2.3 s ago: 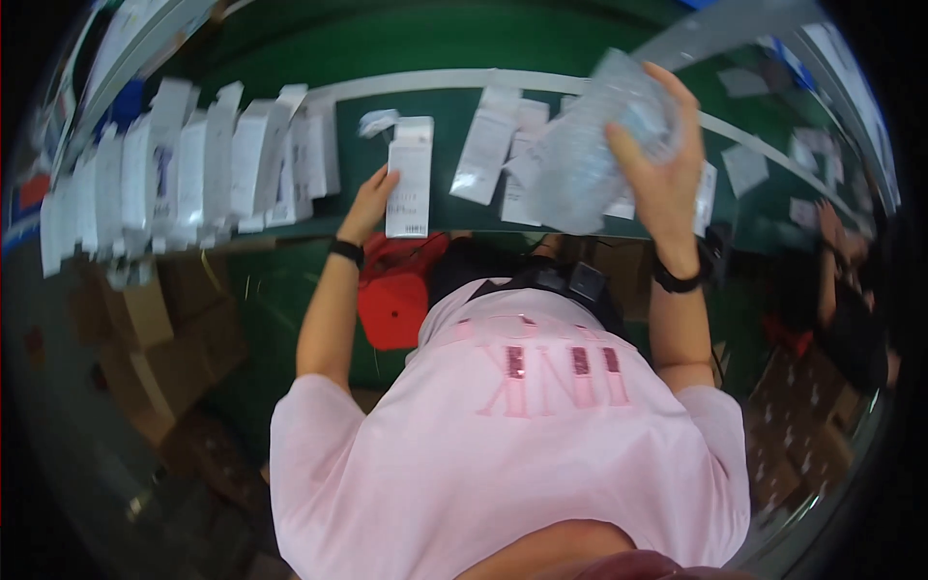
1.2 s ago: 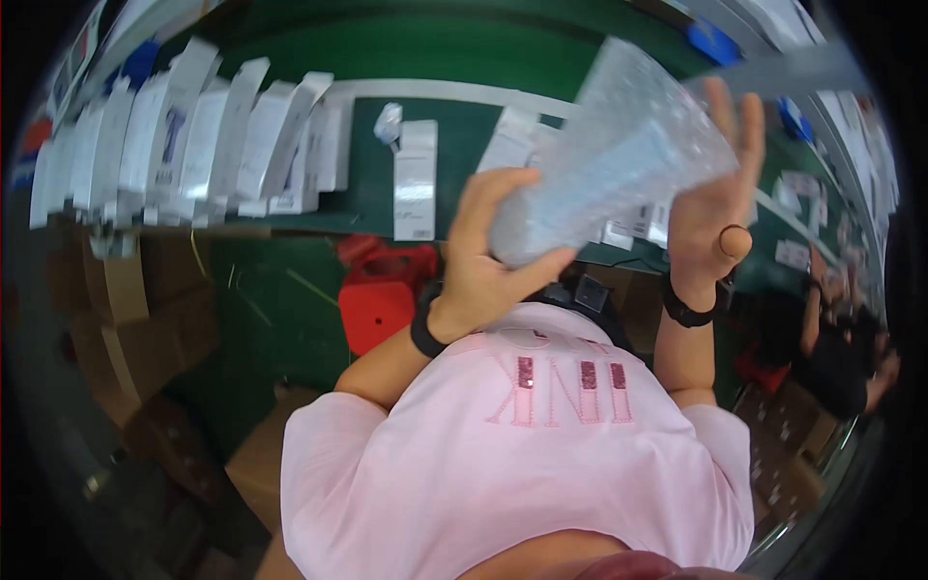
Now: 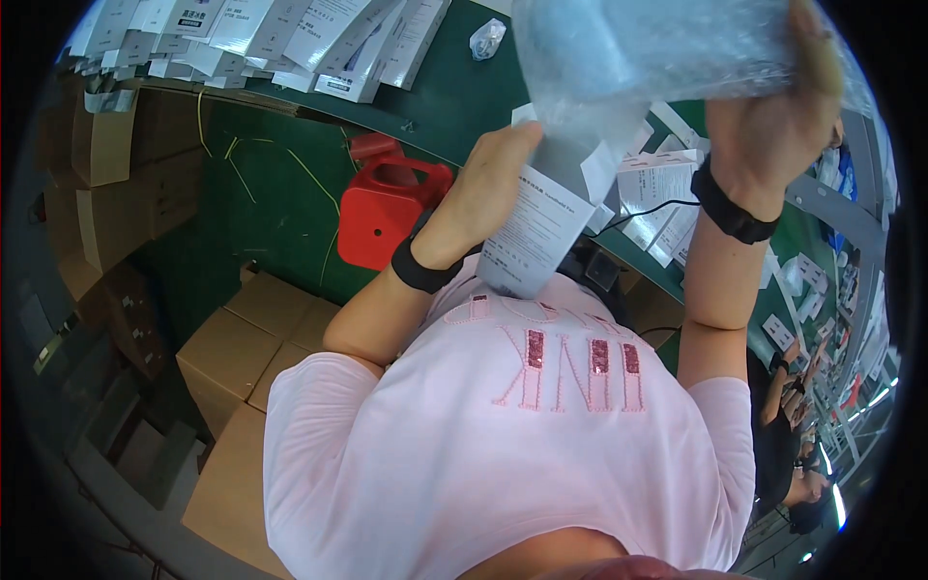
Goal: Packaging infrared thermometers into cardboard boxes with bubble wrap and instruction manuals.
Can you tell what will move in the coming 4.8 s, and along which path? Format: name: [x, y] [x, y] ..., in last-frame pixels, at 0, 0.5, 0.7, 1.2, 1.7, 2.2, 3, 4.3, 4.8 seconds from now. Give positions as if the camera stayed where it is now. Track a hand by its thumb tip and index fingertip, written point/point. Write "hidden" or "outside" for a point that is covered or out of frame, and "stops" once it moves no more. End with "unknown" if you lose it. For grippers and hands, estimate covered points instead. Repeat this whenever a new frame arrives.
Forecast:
bubble-wrapped light blue device: [652, 51] [639, 132] [568, 175] [428, 121] [580, 116] [639, 205] hidden hidden hidden
white printed product box: [536, 225] [564, 237] [540, 228] [437, 181] [558, 194] [588, 234] [593, 260] [773, 323] [773, 323]
small clear accessory packet: [487, 39] [487, 39] [487, 39] [506, 48] [604, 120] hidden hidden hidden hidden
white printed product box: hidden hidden hidden hidden hidden hidden hidden [721, 53] [692, 270]
white printed product box: hidden hidden hidden hidden hidden hidden hidden [796, 226] [776, 300]
left hand: [525, 135]/[545, 143] [555, 166]/[565, 140] [512, 150]/[537, 136] [375, 135]/[404, 123] [525, 67]/[567, 73] [590, 234]/[610, 128] [643, 239]/[670, 214] [692, 59]/[724, 26] [690, 286]/[693, 218]

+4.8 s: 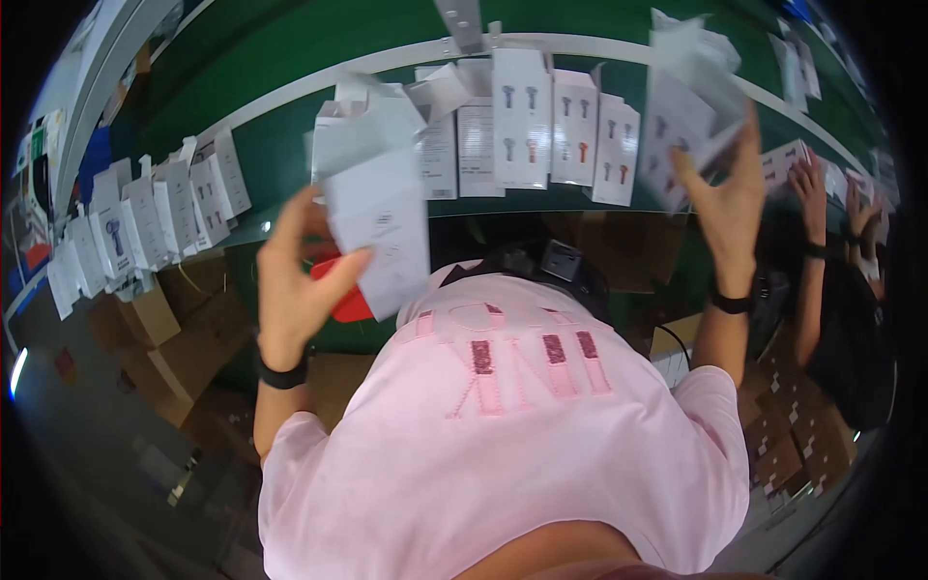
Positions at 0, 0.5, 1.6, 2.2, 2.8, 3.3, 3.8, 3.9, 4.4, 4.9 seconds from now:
white printed product box: [377, 225] [454, 155] [452, 150] [452, 150] [452, 150] [452, 150] [452, 150] [452, 150] [431, 118] [267, 165]
white printed product box: [690, 128] [576, 152] hidden hidden hidden hidden hidden hidden hidden hidden
bubble-wrapped light blue device: [695, 45] [695, 45] [685, 194] [585, 246] [572, 213] [510, 262] [517, 212] [546, 224] [431, 210] [317, 204]
white printed product box: [373, 141] [373, 141] [373, 141] [373, 141] [390, 123] [302, 202] [282, 182] [322, 185] [358, 172] hidden
small clear accessory packet: hidden hidden hidden hidden hidden hidden [360, 74] [360, 74] [387, 64] [308, 107]
left hand: [364, 249]/[323, 188] [456, 166]/[398, 123] [577, 281]/[591, 136] [438, 298]/[566, 228] [412, 132]/[356, 73] [313, 239]/[244, 208] [271, 166]/[252, 146] [312, 157]/[296, 141] [362, 134]/[294, 97] [222, 134]/[242, 111]
right hand: [684, 151]/[735, 100] [691, 91]/[730, 79] [774, 273]/[805, 284] [726, 304]/[763, 311] [586, 134]/[555, 127] [512, 208]/[488, 183] [543, 158]/[532, 143] [570, 169]/[554, 141] [428, 179]/[483, 141] [286, 239]/[309, 160]

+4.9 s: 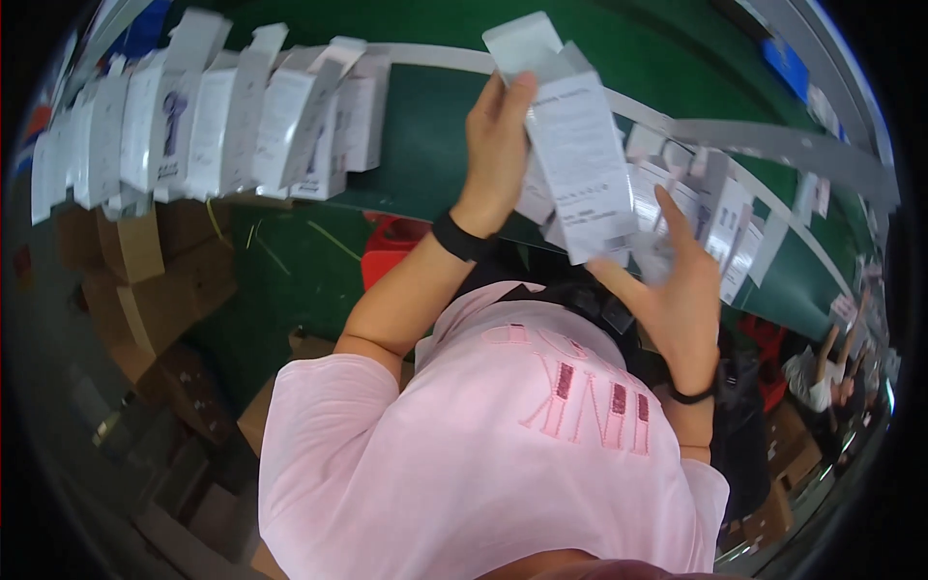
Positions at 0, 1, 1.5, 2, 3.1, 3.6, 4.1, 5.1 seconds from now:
white printed product box: [577, 159] [470, 277] [505, 314] [518, 296] [484, 334] [512, 348] [528, 322] [779, 310]
bubble-wrapped light blue device: [652, 246] [549, 181] [544, 269] [562, 213] [490, 279] [527, 296] hidden hidden
small clear accessory packet: [599, 117] [394, 141] [394, 141] [394, 141] [521, 260] hidden hidden hidden
left hand: [524, 77]/[534, 66] [459, 186]/[491, 149] [502, 211]/[539, 185] [519, 207]/[546, 193] [453, 251]/[502, 202] [497, 308]/[501, 233] [535, 302]/[553, 217] [737, 316]/[740, 252]
right hand: [606, 265]/[656, 200] outside/[661, 33] [709, 83]/[657, 192] [582, 240]/[566, 218] [508, 275]/[508, 267] [594, 295]/[635, 190] [604, 307]/[583, 263] [802, 311]/[813, 298]

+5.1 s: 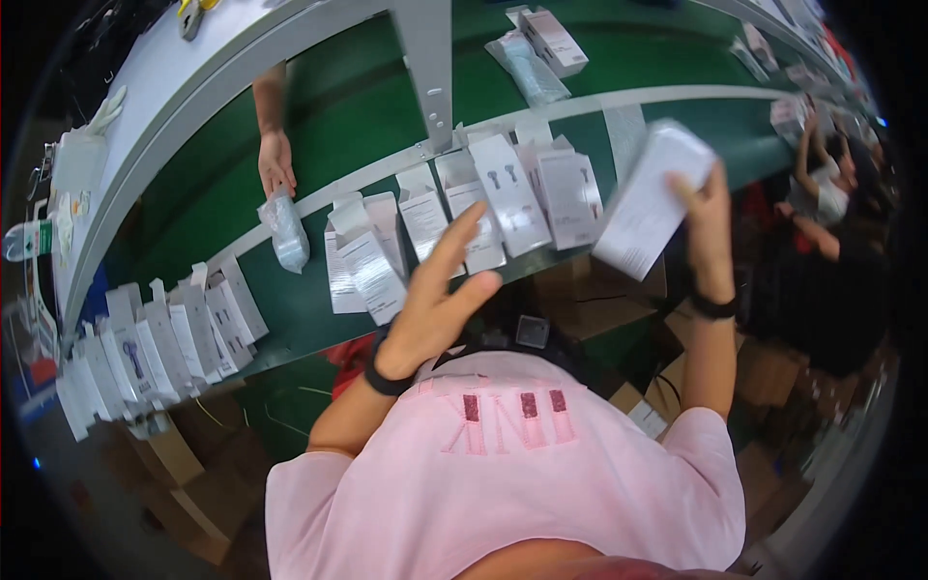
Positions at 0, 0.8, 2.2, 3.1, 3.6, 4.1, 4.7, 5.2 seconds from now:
white printed product box: [652, 200] [688, 156] [688, 156] hidden hidden hidden hidden hidden
white printed product box: [552, 42] [563, 35] [291, 327] [239, 342] [239, 342] [307, 316] [265, 362] [239, 380]
bubble-wrapped light blue device: [287, 232] [287, 232] [287, 232] [196, 355] [189, 360] [262, 225] [259, 274] [254, 304]
left hand: [495, 277]/[480, 210] [559, 206]/[531, 164] [267, 313]/[290, 303] [253, 408]/[232, 325] [241, 414]/[270, 342] [298, 272]/[296, 275] [263, 303]/[280, 298] [230, 329]/[267, 307]
right hand: [670, 174]/[682, 147] [569, 63]/[586, 41] [270, 242]/[291, 177] [198, 320]/[163, 284] [183, 357]/[157, 290] [248, 164]/[241, 163] [229, 220]/[235, 222] [218, 246]/[224, 246]

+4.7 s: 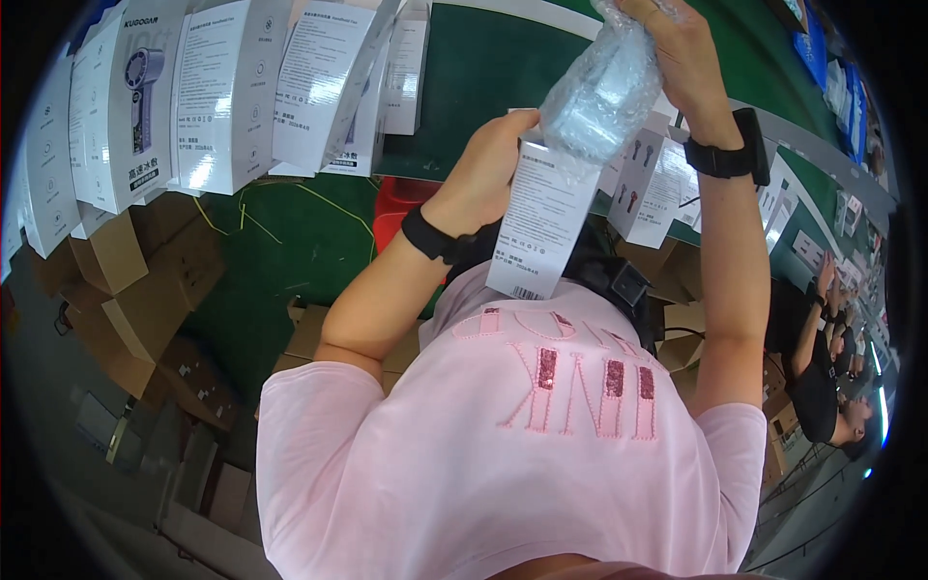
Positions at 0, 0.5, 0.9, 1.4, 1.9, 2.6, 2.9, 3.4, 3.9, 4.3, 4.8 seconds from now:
white printed product box: [542, 217] [557, 259] [563, 276] [557, 279] [578, 293] [554, 215] [496, 228] [517, 208] [599, 281] [664, 353] [662, 334]
bubble-wrapped light blue device: [606, 90] [607, 136] [610, 164] [600, 172] [600, 217] [608, 122] [608, 94] [682, 52] [812, 200] [813, 433] [790, 476]
left hand: [533, 110]/[563, 122] [548, 141]/[558, 126] [558, 153]/[566, 136] [558, 183]/[577, 157] [596, 242]/[565, 147] [560, 263]/[556, 169] [520, 170]/[523, 183] [505, 124]/[539, 145] [615, 217]/[613, 149] [691, 236]/[698, 216] [686, 240]/[662, 228]
right hand: outside [615, 10]/[611, 15] [599, 35]/[597, 31] [624, 167]/[608, 133] [623, 237]/[623, 217] [576, 240]/[562, 191] [668, 76]/[653, 57] [763, 68]/[742, 49] [856, 232]/[856, 156] [818, 406]/[864, 388] [773, 431]/[809, 406]

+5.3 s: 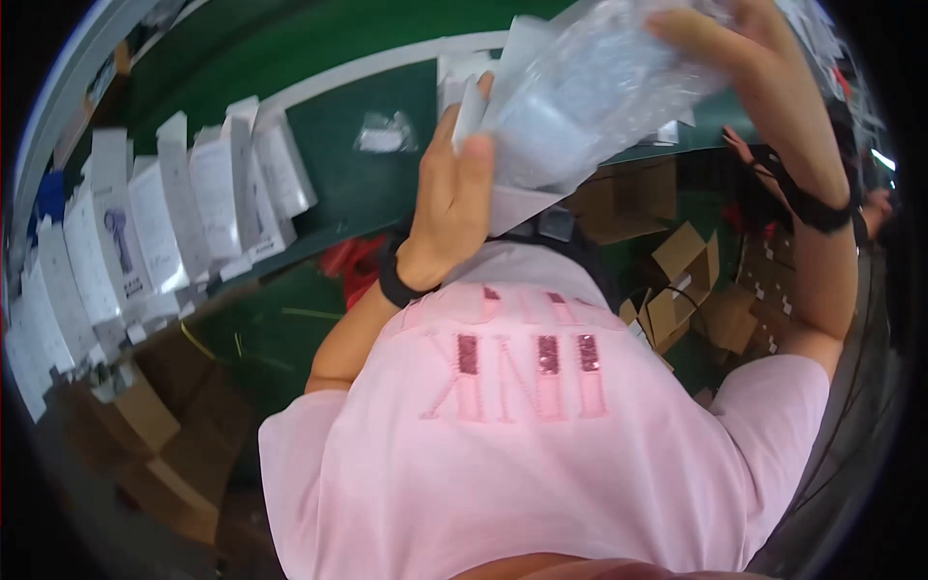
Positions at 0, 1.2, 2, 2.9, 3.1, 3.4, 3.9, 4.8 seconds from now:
white printed product box: [515, 196] [349, 264] [448, 249] [519, 235] [574, 219] [644, 203] [702, 93] [702, 100]
bubble-wrapped light blue device: [594, 94] [325, 224] hidden hidden hidden hidden hidden hidden
bubble-wrapped device: hidden hidden hidden hidden hidden [672, 17] [672, 17] [645, 5]
left hand: [490, 132]/[488, 87] [286, 243]/[312, 212] [392, 155]/[454, 158] [517, 204]/[499, 142] [578, 194]/[552, 125] [638, 176]/[630, 130] [615, 151]/[593, 133] [632, 113]/[613, 84]
right hand: [653, 4]/[644, 7] [361, 135]/[360, 125] [462, 177]/[474, 174] [586, 179]/[540, 135] [608, 160]/[581, 142] [657, 199]/[645, 155] [719, 93]/[709, 95] [630, 20]/[635, 17]

